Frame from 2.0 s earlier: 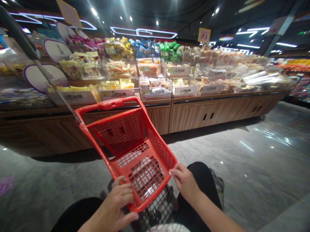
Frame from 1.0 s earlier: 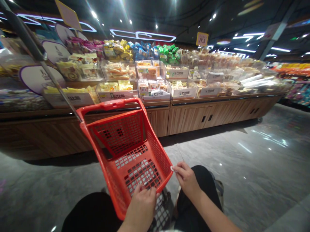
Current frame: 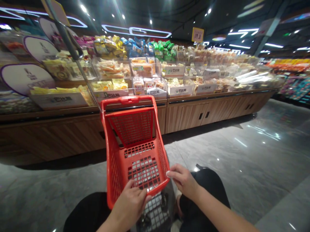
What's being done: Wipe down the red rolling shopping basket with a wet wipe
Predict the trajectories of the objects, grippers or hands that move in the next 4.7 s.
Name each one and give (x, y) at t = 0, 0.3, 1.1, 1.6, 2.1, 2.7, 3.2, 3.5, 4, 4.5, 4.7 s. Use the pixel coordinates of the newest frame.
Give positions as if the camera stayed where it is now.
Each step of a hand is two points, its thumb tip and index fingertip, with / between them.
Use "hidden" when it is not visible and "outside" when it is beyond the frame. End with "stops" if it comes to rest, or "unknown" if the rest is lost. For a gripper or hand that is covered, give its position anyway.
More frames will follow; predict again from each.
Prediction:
red rolling shopping basket: (137, 150) (139, 148) (139, 144) (139, 144) (142, 144) (143, 145) (142, 145) stops
white wet wipe: (168, 174) (166, 171) (162, 161) (162, 160) (163, 159) (161, 165) (158, 164) (158, 161) (155, 169) (161, 153) (157, 162)
left hand: (148, 194)/(146, 198) (144, 190)/(142, 195) (161, 182)/(160, 186) (158, 186)/(158, 190) (157, 188)/(155, 191) (155, 189)/(150, 193) (151, 191)/(147, 194) (149, 192)/(145, 195) (157, 183)/(155, 176) (156, 177)/(156, 175) (152, 180)/(154, 177)
right hand: (173, 175)/(166, 175) (171, 175)/(163, 174) (167, 166)/(160, 164) (167, 166)/(159, 162) (167, 164)/(160, 161) (164, 169)/(156, 166) (162, 169)/(154, 167) (161, 163)/(155, 163) (159, 174)/(152, 173) (163, 156)/(158, 155) (161, 163)/(154, 162)

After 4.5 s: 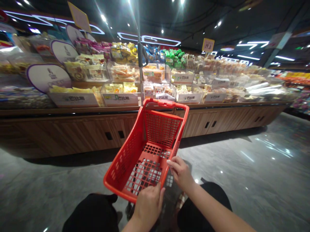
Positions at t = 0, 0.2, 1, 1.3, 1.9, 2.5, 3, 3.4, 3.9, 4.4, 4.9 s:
red rolling shopping basket: (148, 151) (148, 153) (150, 154) (151, 155) (150, 157) (147, 159) (147, 155) (146, 156) (146, 158) stops
white wet wipe: (169, 162) (164, 172) (170, 161) (172, 161) (177, 153) (176, 153) (164, 159) (172, 154) (172, 155) (189, 141) (181, 150)
left hand: (162, 189)/(163, 187) (159, 192)/(160, 188) (149, 201)/(151, 199) (144, 203)/(147, 199) (138, 204)/(141, 201) (131, 201)/(132, 200) (152, 169)/(150, 171) (151, 172)/(150, 176) (150, 173)/(149, 174) (144, 174)/(144, 173) (143, 175)/(143, 174)
right hand: (171, 167)/(165, 165) (169, 174)/(162, 172) (172, 166)/(166, 163) (174, 164)/(168, 163) (179, 155)/(173, 152) (178, 155)/(172, 152) (166, 162)/(160, 160) (175, 158)/(168, 155) (174, 158)/(168, 157) (192, 142)/(187, 139) (182, 156)/(176, 151)

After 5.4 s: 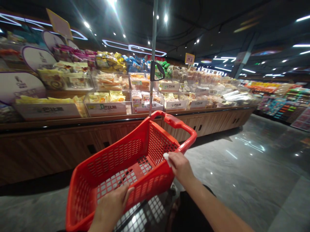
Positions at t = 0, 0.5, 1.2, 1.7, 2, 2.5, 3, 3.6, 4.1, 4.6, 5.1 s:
red rolling shopping basket: (131, 171) (126, 173) (124, 174) (121, 170) (121, 168) (119, 168) (121, 165) (114, 162) (118, 161) (121, 163) (121, 164)
white wet wipe: (167, 157) (181, 149) (174, 149) (172, 150) (182, 142) (182, 144) (181, 146) (167, 156) (172, 160) (172, 160) (170, 165)
left hand: (129, 188)/(128, 187) (125, 190)/(125, 190) (123, 192)/(123, 188) (115, 194)/(116, 191) (108, 194)/(111, 190) (103, 191)/(104, 188) (98, 189)/(99, 183) (165, 162)/(160, 156) (161, 169)/(157, 164) (157, 177)/(154, 171) (155, 180)/(152, 172)
right hand: (170, 159)/(166, 156) (184, 149)/(181, 147) (179, 154)/(172, 150) (177, 157)/(170, 150) (187, 148)/(180, 143) (186, 147)/(179, 144) (186, 147)/(180, 146) (175, 157)/(168, 157) (178, 165)/(171, 162) (177, 158)/(169, 163) (179, 171)/(166, 165)

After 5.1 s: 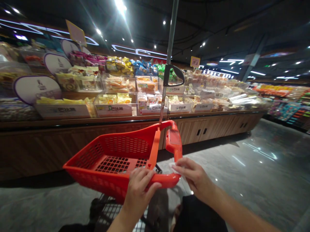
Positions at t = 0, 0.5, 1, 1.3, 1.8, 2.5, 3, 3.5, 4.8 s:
red rolling shopping basket: (127, 164) (128, 164) (132, 163) (133, 165) (134, 167) (132, 177) (131, 180) (136, 182) (134, 178)
white wet wipe: (173, 168) (172, 178) (172, 168) (173, 161) (176, 150) (163, 165) (157, 169) (152, 182) (183, 162)
left hand: (159, 182)/(156, 173) (156, 186)/(154, 177) (149, 194)/(148, 183) (141, 198)/(142, 186) (130, 202)/(133, 187) (152, 223)/(151, 203) outside/(144, 214) unknown
right hand: (183, 174)/(170, 167) (181, 185)/(168, 176) (181, 175)/(170, 166) (182, 166)/(170, 159) (182, 156)/(171, 152) (169, 171)/(158, 167) (162, 175)/(152, 170) (159, 190)/(148, 183) (191, 172)/(178, 160)

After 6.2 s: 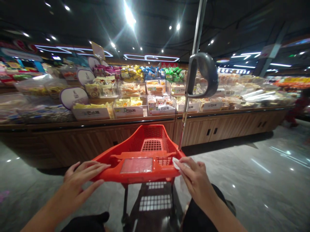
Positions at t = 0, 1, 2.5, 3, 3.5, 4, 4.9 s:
red rolling shopping basket: (144, 155) (146, 154) (136, 159) (136, 163) (141, 164) (148, 159) (157, 160)
white wet wipe: (176, 164) (184, 172) (167, 171) (162, 188) (161, 195) (156, 183) (157, 175)
left hand: (105, 179)/(108, 166) (101, 173)/(106, 161) (165, 198)/(155, 186) (156, 212)/(148, 196) (145, 219)/(142, 198) (132, 210)/(132, 189) (147, 186)/(144, 185)
right hand: (183, 169)/(175, 161) (185, 170)/(178, 164) (176, 181)/(167, 176) (171, 195)/(162, 188) (169, 200)/(159, 192) (162, 194)/(153, 185) (163, 178)/(154, 173)

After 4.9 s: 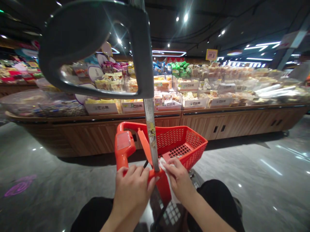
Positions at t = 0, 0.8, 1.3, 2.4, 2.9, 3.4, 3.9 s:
red rolling shopping basket: (164, 152) (164, 149) (165, 151) hidden hidden (161, 145) (162, 146)
white wet wipe: (164, 166) (160, 162) (137, 152) (136, 139) (138, 132) (136, 142) (135, 151)
left hand: (154, 176)/(152, 175) (140, 168)/(141, 167) (142, 164)/(138, 167) unknown
right hand: (170, 169)/(161, 165) (163, 164)/(158, 164) (143, 150)/(142, 153) (140, 139)/(138, 142) (140, 131)/(137, 132) (139, 141)/(137, 143) (140, 149)/(139, 152)

